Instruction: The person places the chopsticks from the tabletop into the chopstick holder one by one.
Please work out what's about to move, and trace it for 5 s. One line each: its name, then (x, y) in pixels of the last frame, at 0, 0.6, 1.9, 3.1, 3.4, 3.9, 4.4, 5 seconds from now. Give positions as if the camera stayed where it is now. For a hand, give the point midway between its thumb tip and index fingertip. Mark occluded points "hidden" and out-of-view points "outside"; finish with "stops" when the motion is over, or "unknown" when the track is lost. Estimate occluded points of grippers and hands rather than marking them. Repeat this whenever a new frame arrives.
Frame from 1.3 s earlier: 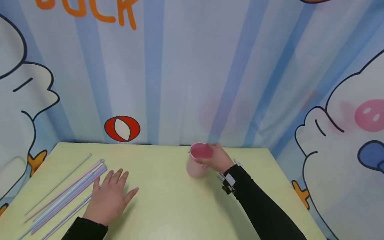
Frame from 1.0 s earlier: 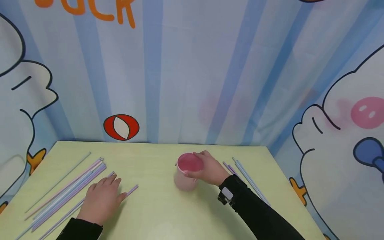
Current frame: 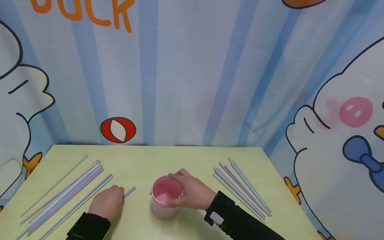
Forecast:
purple chopstick: (126, 195) (120, 188) (137, 155) (152, 175) (152, 176) (158, 174) stops
left hand: (127, 194) (126, 183) (133, 134) (152, 160) (151, 161) (150, 162) (126, 167) (108, 186)

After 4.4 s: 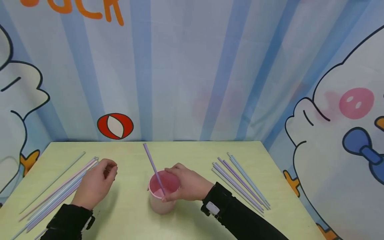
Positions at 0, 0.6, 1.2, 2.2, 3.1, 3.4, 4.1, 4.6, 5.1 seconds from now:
pale green chopstick: (75, 205) (75, 205) (101, 184) (108, 185) (107, 152) (114, 144) (140, 154) (148, 165) (151, 170)
left hand: (123, 164) (106, 182) (104, 185) (115, 178) (103, 132) (109, 126) (137, 137) (146, 149) (150, 156)

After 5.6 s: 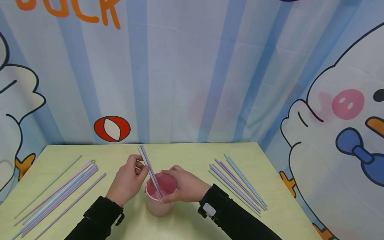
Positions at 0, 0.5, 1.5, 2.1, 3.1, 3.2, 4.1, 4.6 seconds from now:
purple chopstick: (71, 206) (71, 206) (95, 184) (98, 187) (95, 190) (97, 186) (118, 146) (135, 156)
left hand: (149, 161) (138, 165) (99, 183) (103, 184) (111, 164) (111, 160) (116, 131) (131, 138)

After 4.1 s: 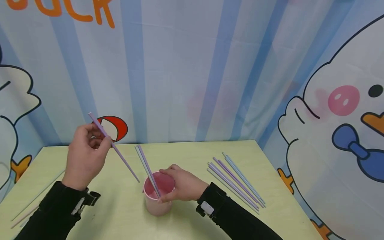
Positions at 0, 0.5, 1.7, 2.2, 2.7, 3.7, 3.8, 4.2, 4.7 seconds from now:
purple chopstick: (114, 147) (131, 156) (145, 172) stops
purple chopstick: (56, 205) (56, 205) (56, 205) (56, 205) (56, 205) (56, 205) (56, 205) (86, 181) (94, 187)
left hand: (112, 131) (128, 138) (145, 160) (146, 162) (125, 165) (89, 184) (90, 184) (92, 184) (100, 186)

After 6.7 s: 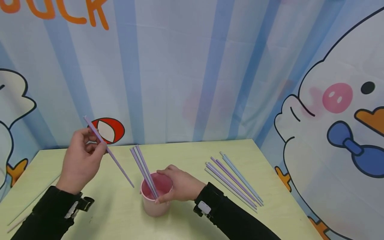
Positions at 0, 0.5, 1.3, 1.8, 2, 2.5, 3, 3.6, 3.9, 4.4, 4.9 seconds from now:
purple chopstick: (109, 152) (125, 156) (139, 169) (141, 173) stops
purple chopstick: (53, 206) (53, 206) (53, 206) (53, 206) (53, 206) (53, 206) (53, 206) (53, 206) (53, 206) (82, 181) (86, 187)
left hand: (107, 135) (122, 138) (137, 155) (142, 160) (142, 162) (144, 164) (121, 172) (87, 181) (85, 182) (85, 182) (90, 185)

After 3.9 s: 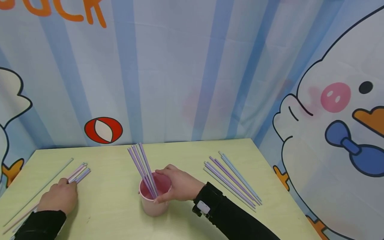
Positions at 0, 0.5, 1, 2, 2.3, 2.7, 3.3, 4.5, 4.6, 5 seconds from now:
purple chopstick: (79, 179) (79, 181) (83, 187) (88, 177) (86, 179) (97, 160) (111, 147) (138, 171) (139, 172) (142, 174)
left hand: (82, 182) (82, 183) (88, 185) (99, 172) (98, 158) (98, 145) (109, 134) (137, 156) (138, 158) (142, 163)

